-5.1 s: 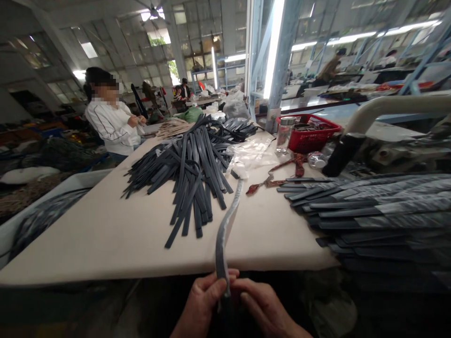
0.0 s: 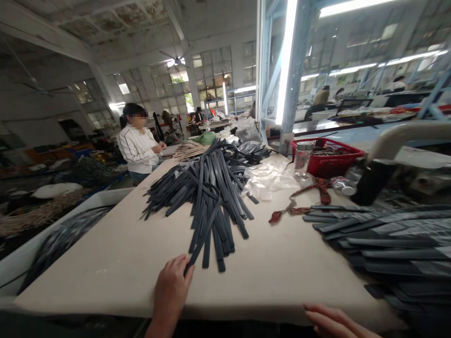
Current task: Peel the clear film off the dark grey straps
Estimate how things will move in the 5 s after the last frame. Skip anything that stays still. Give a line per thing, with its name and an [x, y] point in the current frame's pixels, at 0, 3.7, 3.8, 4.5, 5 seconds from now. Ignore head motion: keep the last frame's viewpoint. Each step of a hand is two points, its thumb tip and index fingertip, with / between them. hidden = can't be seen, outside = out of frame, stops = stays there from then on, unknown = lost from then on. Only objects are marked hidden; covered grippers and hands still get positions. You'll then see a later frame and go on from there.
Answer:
dark grey strap: [205, 233] hidden [310, 276] [310, 275] [319, 272]
clear plastic film sleeve: hidden [254, 189] [254, 190] [258, 191] [273, 226]
left hand: [190, 266]/[191, 263] [249, 196]/[242, 198] [248, 197]/[243, 200] [255, 200]/[253, 203] [281, 249]/[272, 250]

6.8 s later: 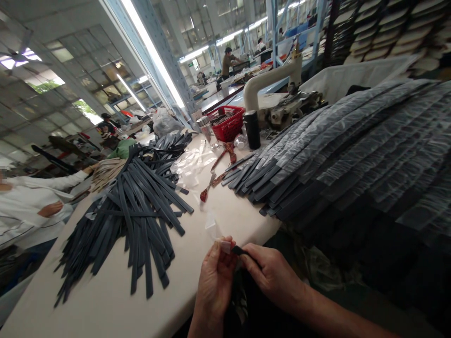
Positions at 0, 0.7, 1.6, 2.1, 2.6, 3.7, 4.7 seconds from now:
dark grey strap: [240, 253] [235, 254] [220, 299] [202, 305] outside outside outside
clear plastic film sleeve: [213, 228] [215, 225] [183, 246] [175, 237] outside outside outside
left hand: [220, 241]/[223, 240] [225, 247]/[232, 246] [197, 282]/[201, 278] [199, 304]/[207, 297] outside outside outside
right hand: [241, 257]/[242, 268] [233, 259]/[236, 271] [226, 322]/[245, 337] unknown

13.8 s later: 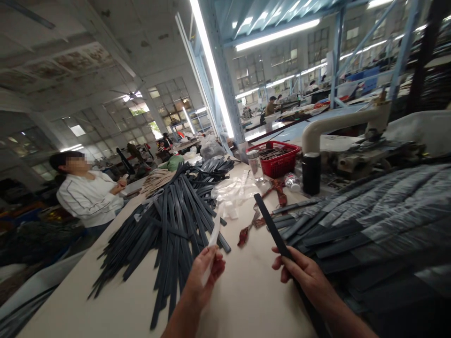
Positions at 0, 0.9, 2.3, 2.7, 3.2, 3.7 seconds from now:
dark grey strap: [285, 255] [254, 268] outside outside outside outside
clear plastic film sleeve: [214, 237] [241, 311] [249, 303] [239, 295] [248, 290] [247, 287]
left hand: [218, 246]/[217, 250] outside [283, 337]/[287, 330] [263, 312]/[260, 311] [269, 311]/[265, 308] [274, 317]/[271, 314]
right hand: [281, 253]/[273, 250] [247, 286]/[246, 287] outside outside outside outside

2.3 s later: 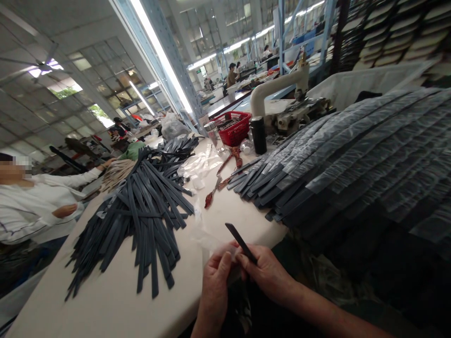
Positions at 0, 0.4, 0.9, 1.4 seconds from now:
dark grey strap: [247, 252] [251, 277] [247, 267] [246, 269]
clear plastic film sleeve: [208, 240] [200, 237] [207, 232] [206, 231]
left hand: [230, 250]/[236, 247] [217, 241]/[217, 242] [221, 240]/[221, 240] [225, 242]/[226, 242]
right hand: [233, 253]/[239, 269] [240, 279]/[248, 308] [240, 272]/[245, 299] [238, 277]/[251, 308]

